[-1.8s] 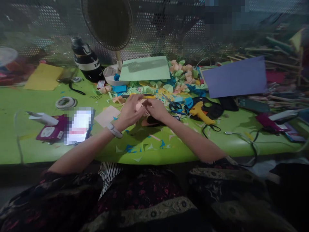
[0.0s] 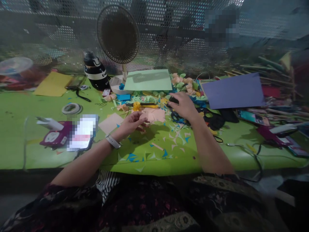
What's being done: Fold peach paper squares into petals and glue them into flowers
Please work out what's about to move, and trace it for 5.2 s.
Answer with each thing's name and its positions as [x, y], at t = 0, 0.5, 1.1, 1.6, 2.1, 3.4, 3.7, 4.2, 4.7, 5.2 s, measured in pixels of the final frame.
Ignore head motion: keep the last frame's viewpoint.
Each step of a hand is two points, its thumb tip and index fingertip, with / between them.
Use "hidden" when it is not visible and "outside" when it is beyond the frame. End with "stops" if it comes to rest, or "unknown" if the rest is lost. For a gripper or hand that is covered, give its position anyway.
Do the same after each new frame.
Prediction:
folded peach paper piece: [144, 117] [149, 118] [150, 118] [149, 123] [148, 123] [146, 125] [148, 119] [146, 116] stops
left hand: [149, 118]/[146, 117] [148, 118]/[146, 118] [149, 119]/[146, 120] [149, 119]/[148, 120] [148, 119]/[149, 110] [150, 127]/[150, 113] [149, 125]/[150, 110] [142, 116]/[144, 111] stops
right hand: [169, 103]/[168, 96] [155, 119]/[150, 117] [154, 119]/[149, 120] [150, 124]/[147, 124] [146, 124]/[141, 119] [146, 117]/[146, 120] [147, 115]/[147, 116] [146, 113]/[148, 115] [147, 116]/[148, 115] [147, 115]/[148, 110]

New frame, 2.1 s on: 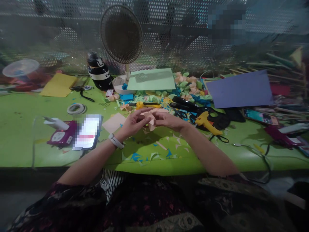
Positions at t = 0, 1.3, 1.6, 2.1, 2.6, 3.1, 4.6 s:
folded peach paper piece: [151, 122] [150, 124] [151, 119] [150, 116] stops
left hand: [152, 119]/[152, 110] [154, 127]/[153, 113] [153, 124]/[153, 109] [145, 116]/[148, 111] stops
right hand: [150, 124]/[144, 118] [149, 117]/[150, 120] [151, 115]/[151, 116] [150, 113]/[151, 115] [151, 115]/[151, 114] [151, 115]/[152, 109] [150, 116]/[150, 111]

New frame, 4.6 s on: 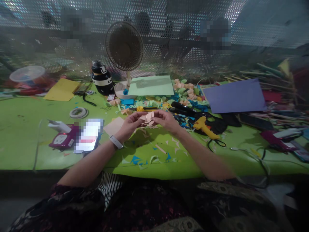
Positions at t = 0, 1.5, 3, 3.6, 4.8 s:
folded peach paper piece: [149, 119] [148, 119] [149, 119] [147, 120] [142, 120]
left hand: [146, 120]/[147, 115] [147, 119]/[148, 115] [147, 121]/[149, 115] [147, 121]/[146, 113] [143, 118]/[142, 111]
right hand: [150, 120]/[150, 116] [150, 121]/[149, 118] [151, 122]/[149, 114] [152, 120]/[148, 116] [143, 129]/[141, 116]

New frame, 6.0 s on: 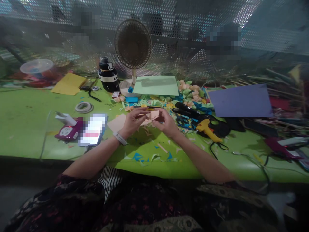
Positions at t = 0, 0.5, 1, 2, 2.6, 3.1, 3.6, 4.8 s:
left hand: [148, 116]/[150, 114] [149, 118]/[150, 117] [150, 117]/[150, 117] [145, 111]/[147, 107] [147, 114]/[148, 110] [149, 117]/[150, 115] [148, 117]/[149, 115] [146, 120]/[150, 119]
right hand: [152, 122]/[153, 111] [153, 119]/[153, 109] [154, 119]/[149, 112] [157, 113]/[153, 112] [156, 114]/[154, 113] [155, 116]/[150, 115] [156, 118]/[151, 117] [153, 119]/[149, 119]

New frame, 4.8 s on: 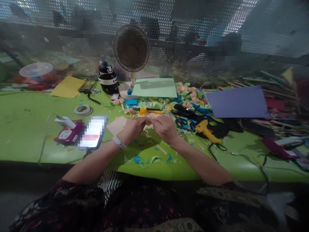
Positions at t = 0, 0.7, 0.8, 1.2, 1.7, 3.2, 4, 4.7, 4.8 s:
folded peach paper piece: [149, 120] [149, 119] [148, 120] [149, 116] [149, 118] [152, 120] [158, 116] [151, 118] [151, 118]
left hand: [145, 122]/[149, 121] [144, 121]/[147, 119] [144, 120]/[148, 118] [149, 119]/[147, 121] [148, 120]/[147, 122] [145, 124]/[149, 119] [150, 132]/[162, 123] [150, 119]/[148, 120] [150, 118]/[147, 118]
right hand: [152, 121]/[148, 121] [154, 122]/[149, 116] [159, 119]/[155, 111] [158, 119]/[153, 112] [157, 116]/[154, 114] [151, 121]/[152, 119] [156, 116]/[158, 114] stops

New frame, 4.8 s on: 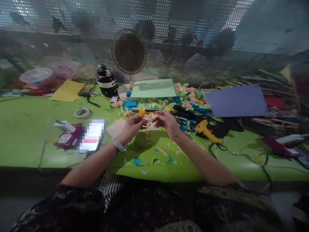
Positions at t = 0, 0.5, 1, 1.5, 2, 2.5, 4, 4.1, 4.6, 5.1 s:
left hand: [149, 120]/[146, 120] [149, 121]/[148, 119] [145, 122]/[147, 119] [148, 124]/[149, 116] [148, 126]/[151, 119] [150, 125]/[153, 119] [148, 122]/[150, 117] [149, 121]/[150, 118] [150, 122]/[149, 112] [150, 122]/[149, 110]
right hand: [157, 116]/[155, 114] [159, 116]/[156, 115] [157, 118]/[155, 117] [154, 121]/[154, 119] [152, 123]/[151, 124] [153, 123]/[151, 121] [153, 125]/[147, 122] [153, 126]/[146, 123] [157, 118]/[152, 117] [152, 122]/[154, 128]

